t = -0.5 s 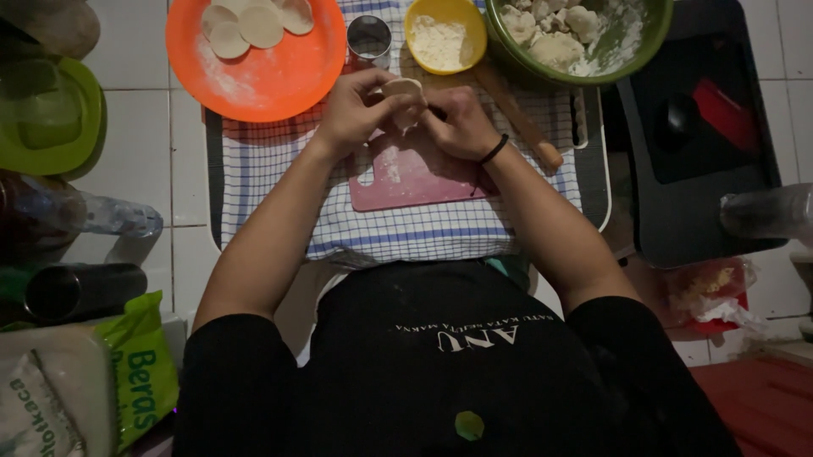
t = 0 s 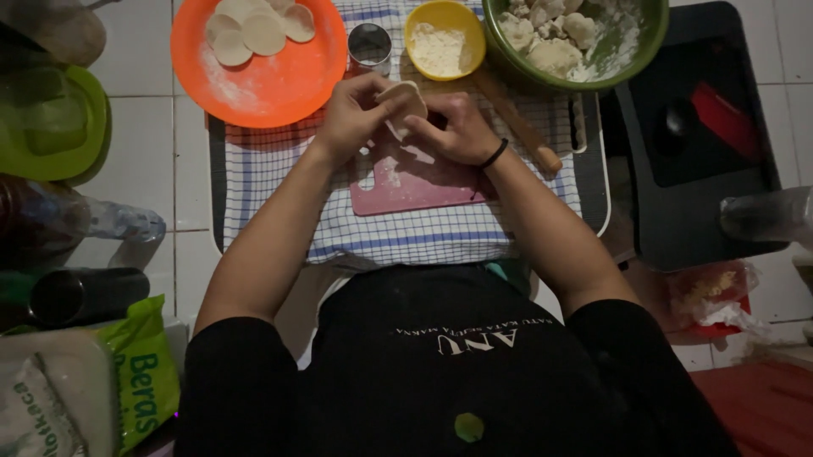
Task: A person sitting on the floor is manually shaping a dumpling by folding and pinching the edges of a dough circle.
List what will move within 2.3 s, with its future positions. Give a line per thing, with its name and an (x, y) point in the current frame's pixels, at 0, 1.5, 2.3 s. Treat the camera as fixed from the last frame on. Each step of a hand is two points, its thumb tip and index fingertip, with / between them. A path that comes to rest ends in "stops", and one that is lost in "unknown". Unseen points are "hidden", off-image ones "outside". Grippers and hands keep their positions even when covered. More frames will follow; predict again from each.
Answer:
left hand: (403, 102)/(400, 103) (407, 104)/(413, 105) (410, 113)/(417, 100)
right hand: (410, 124)/(410, 124) (423, 103)/(426, 118) (420, 100)/(416, 106)

